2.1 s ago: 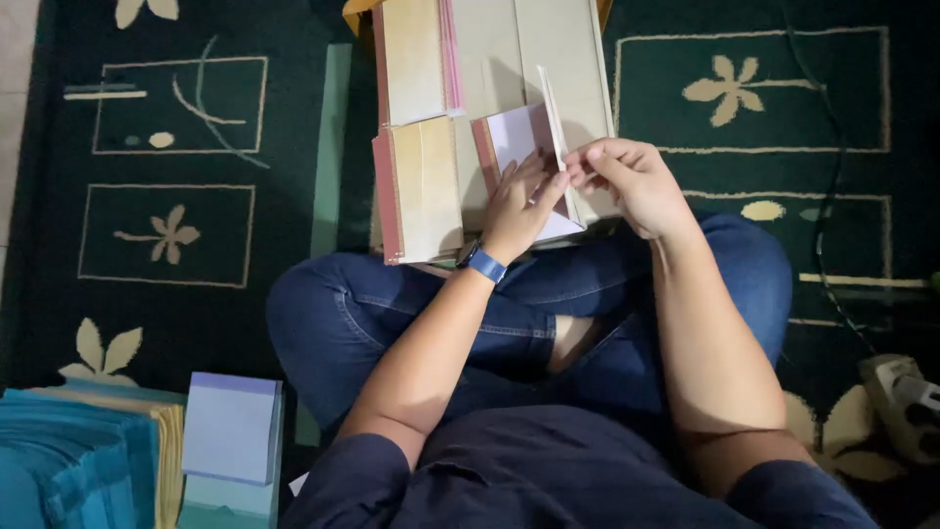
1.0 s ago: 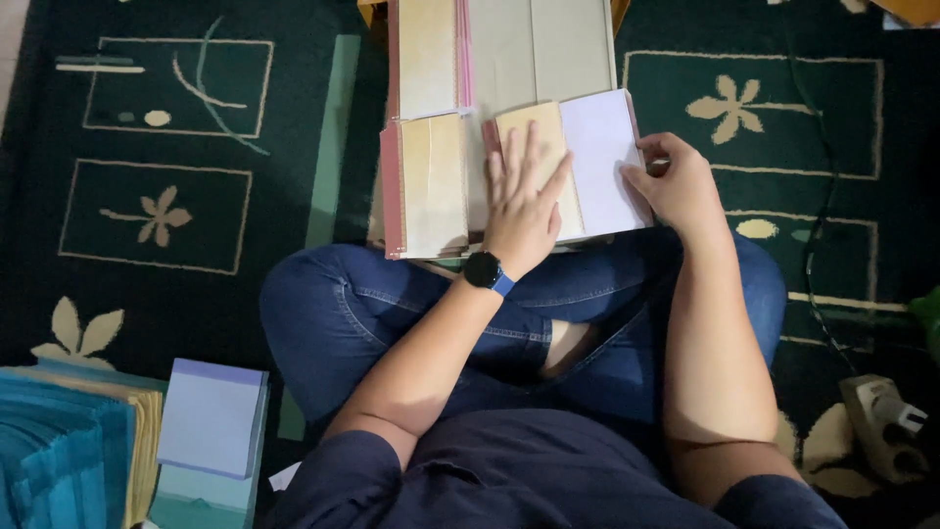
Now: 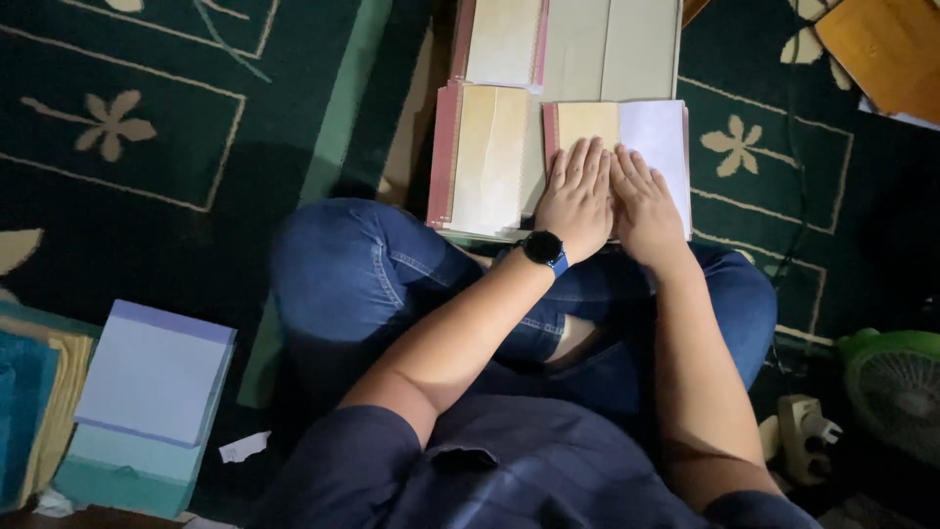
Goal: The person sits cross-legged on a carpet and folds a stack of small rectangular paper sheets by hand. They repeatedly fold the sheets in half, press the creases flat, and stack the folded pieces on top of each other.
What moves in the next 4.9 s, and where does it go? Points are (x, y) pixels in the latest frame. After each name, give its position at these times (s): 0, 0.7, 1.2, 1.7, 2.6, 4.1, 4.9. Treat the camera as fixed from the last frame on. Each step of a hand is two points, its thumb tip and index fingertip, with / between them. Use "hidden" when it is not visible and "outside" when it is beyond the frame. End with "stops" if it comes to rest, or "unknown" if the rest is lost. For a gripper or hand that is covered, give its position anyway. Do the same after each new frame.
stack of folded cream sheets with pink edges: (482, 159) (482, 159) (482, 159) (482, 159) (492, 161) (662, 120) (634, 148)
cream and white paper sheet: (582, 159) (577, 164) (591, 162) (584, 168) (497, 162) hidden hidden
left hand: (610, 199)/(607, 153) (623, 163)/(619, 114) (618, 233)/(630, 187) (581, 236)/(607, 205) (480, 135)/(425, 115) (611, 128)/(580, 44) (584, 147)/(568, 118)
right hand: (617, 201)/(608, 156) (619, 228)/(611, 191) (649, 236)/(645, 182) (595, 224)/(621, 215) (529, 198)/(537, 192) (698, 145)/(722, 120) (678, 166)/(698, 153)

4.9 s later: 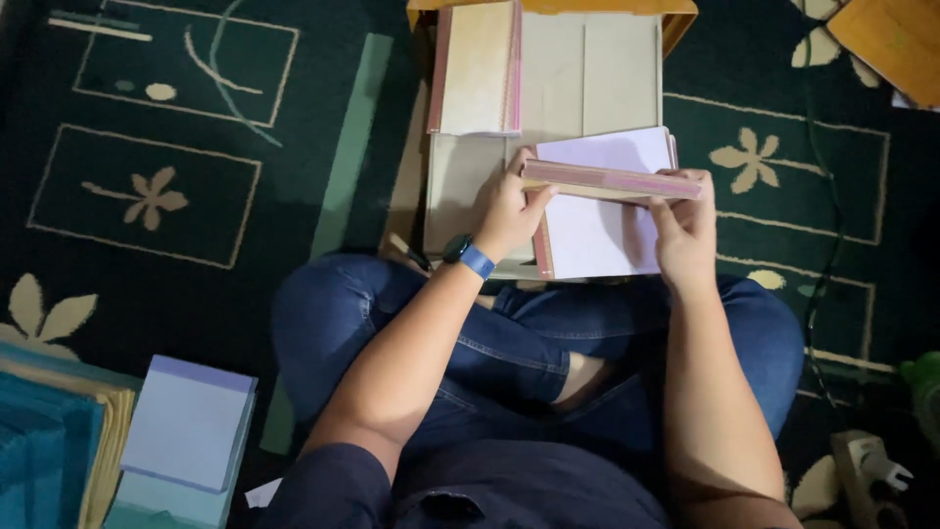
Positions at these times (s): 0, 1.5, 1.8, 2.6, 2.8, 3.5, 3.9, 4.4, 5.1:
stack of folded cream sheets with pink edges: (611, 182) (480, 63) (479, 63) (619, 192) (627, 205) (620, 202) (633, 200) (636, 199) (637, 191)
stack of folded cream sheets with pink edges: (476, 68) hidden hidden (649, 138) (640, 176) (639, 169) (652, 165) (650, 175) (658, 162)
left hand: (559, 186)/(539, 159) (470, 82)/(431, 47) (471, 79)/(432, 46) (619, 221)/(570, 131) (615, 214)/(576, 153) (609, 226)/(592, 151) (612, 227)/(588, 126) (609, 212)/(585, 179) (587, 216)/(580, 168)
right hand: (656, 197)/(673, 184) (483, 63)/(495, 70) (477, 61)/(504, 65) (624, 238)/(664, 180) (620, 229)/(635, 204) (611, 217)/(645, 136) (667, 223)/(793, 169) (619, 223)/(630, 206) (619, 218)/(638, 212)

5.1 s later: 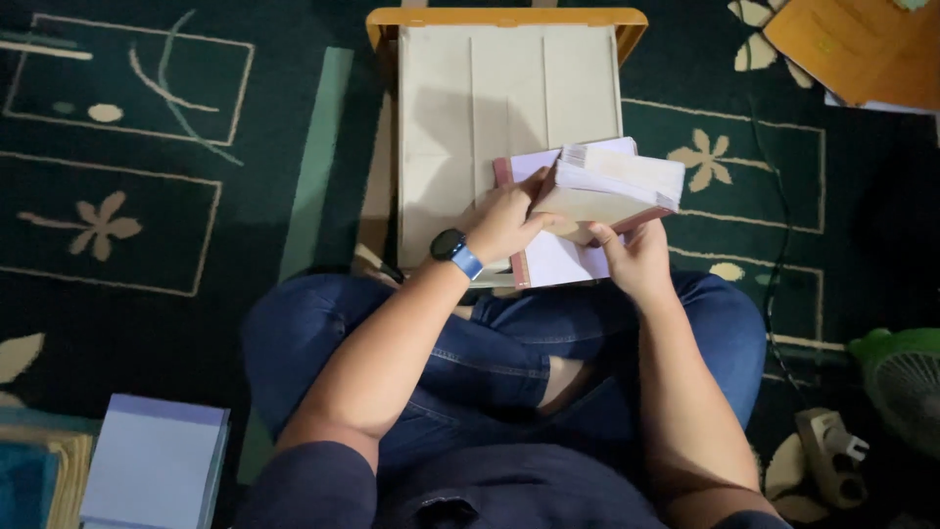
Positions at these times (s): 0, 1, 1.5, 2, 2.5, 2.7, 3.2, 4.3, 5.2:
stack of unfolded white sheets with pink edges: (561, 256) (561, 256) (561, 256) (561, 256) (561, 256) (561, 256) (570, 195) (589, 190) (601, 195)
stack of folded cream sheets with pink edges: (608, 194) (448, 75) (442, 77) (440, 76) (439, 79) (441, 65) stops
left hand: (561, 220)/(551, 173) (385, 93)/(392, 79) (382, 71)/(409, 71) (380, 64)/(399, 66) (386, 59)/(402, 64) (383, 53)/(372, 25) (518, 216)/(508, 179) (532, 192)/(509, 165) (575, 235)/(577, 200)
right hand: (592, 220)/(610, 213) (458, 69)/(463, 72) (456, 71)/(478, 85) (488, 50)/(482, 54) (498, 88)/(491, 86) (598, 141)/(611, 107) (624, 192)/(639, 172) (628, 200)/(636, 190) (628, 218)/(646, 180)

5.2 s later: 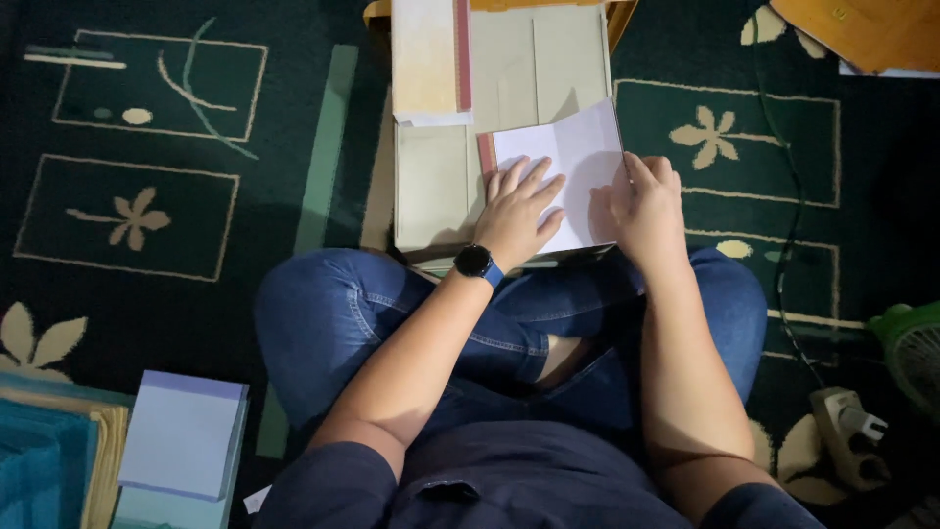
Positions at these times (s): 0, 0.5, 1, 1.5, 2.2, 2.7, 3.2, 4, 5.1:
stack of unfolded white sheets with pink edges: (558, 184) (558, 184) (558, 184) (558, 184) (558, 184) (558, 184) (558, 184) (558, 184) (586, 174)
cream and white paper sheet: (561, 179) (559, 177) (544, 178) (524, 180) (521, 181) (522, 182) (520, 186) (522, 185) (526, 178)
left hand: (562, 213)/(564, 179) (569, 200)/(554, 191) (551, 193)/(552, 185) (535, 197)/(537, 157) (539, 197)/(531, 157) (539, 194)/(531, 155) (535, 193)/(529, 154) (536, 191)/(530, 151) (564, 249)/(581, 219)
right hand: (611, 194)/(629, 156) (581, 191)/(573, 164) (612, 180)/(613, 157) (562, 219)/(550, 209) (565, 191)/(548, 151) (571, 206)/(553, 166) (564, 198)/(548, 158) (564, 205)/(550, 165) (617, 183)/(621, 152)

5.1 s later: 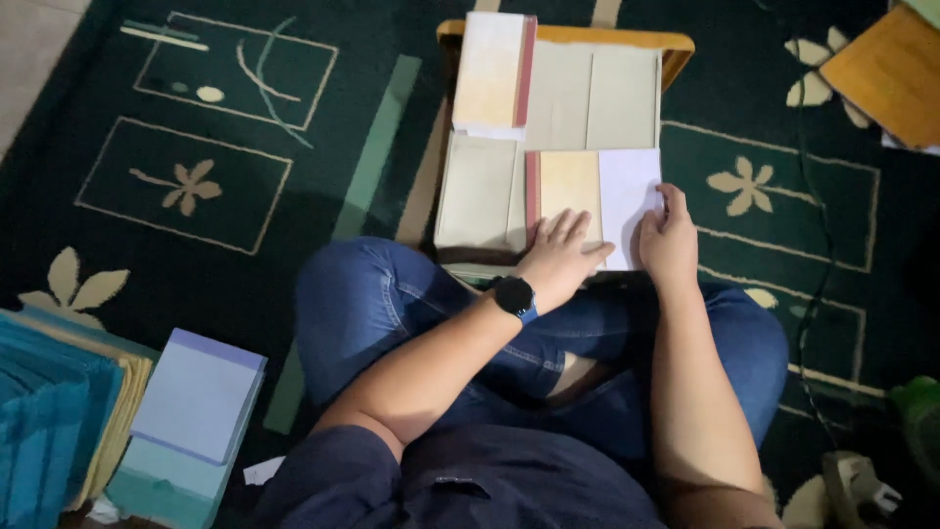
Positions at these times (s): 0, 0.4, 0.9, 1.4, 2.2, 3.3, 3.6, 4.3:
stack of unfolded white sheets with pink edges: (626, 203) (598, 211) (595, 212) (596, 211) (627, 182) stops
cream and white paper sheet: (566, 200) (518, 187) (479, 194) stops
cream and white paper sheet: hidden (597, 211) (597, 211) (596, 211) (597, 196) (564, 196) stops
left hand: (593, 273)/(613, 246) (521, 235)/(546, 202) (475, 258)/(511, 234) (542, 234)/(552, 216) (600, 198)/(599, 210) (578, 224)/(576, 184) (580, 222)/(576, 182) (578, 237)/(570, 183)
right hand: (652, 217)/(659, 188) (652, 218)/(660, 189) (652, 219)/(662, 191) (650, 217)/(663, 191) (638, 222)/(612, 208) (600, 235)/(594, 232) (601, 237)/(591, 213) (597, 221)/(584, 182)

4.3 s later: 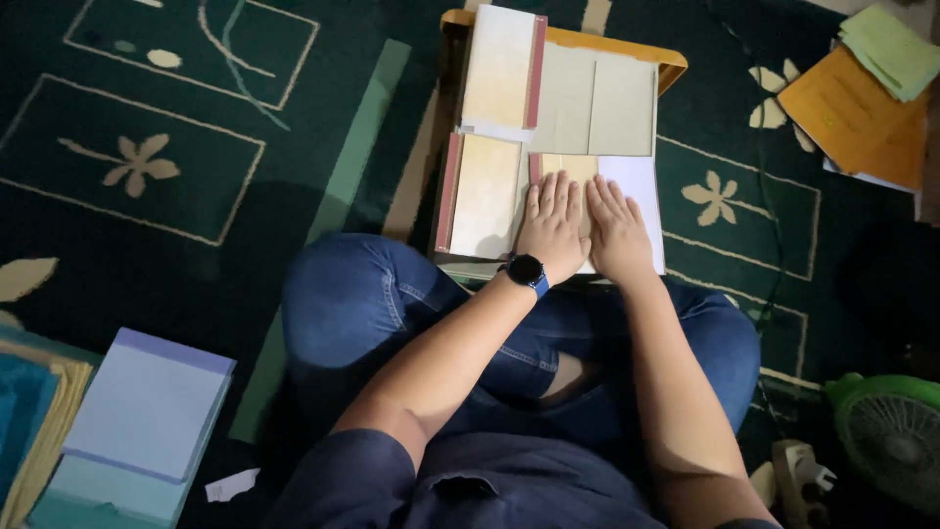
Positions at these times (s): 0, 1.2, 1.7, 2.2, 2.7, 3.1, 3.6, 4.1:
stack of unfolded white sheets with pink edges: (629, 184) (626, 205) (610, 222) (626, 231) (651, 237) (679, 250) (730, 235) (730, 235)
cream and white paper sheet: (561, 200) (564, 206) (519, 177) (484, 187) (481, 186) (487, 188) stops
left hand: (581, 238)/(575, 185) (588, 279)/(608, 241) (520, 252)/(546, 219) (499, 226)/(517, 201) (497, 237)/(508, 203) (539, 252)/(515, 213) (618, 239)/(617, 202) (629, 202)/(613, 208)
right hand: (597, 224)/(587, 185) (636, 221)/(653, 210) (643, 219)/(644, 219) (646, 218)/(644, 223) (644, 218)/(643, 224) (644, 219)/(646, 223) (648, 229)/(659, 218) (649, 222)/(624, 218)

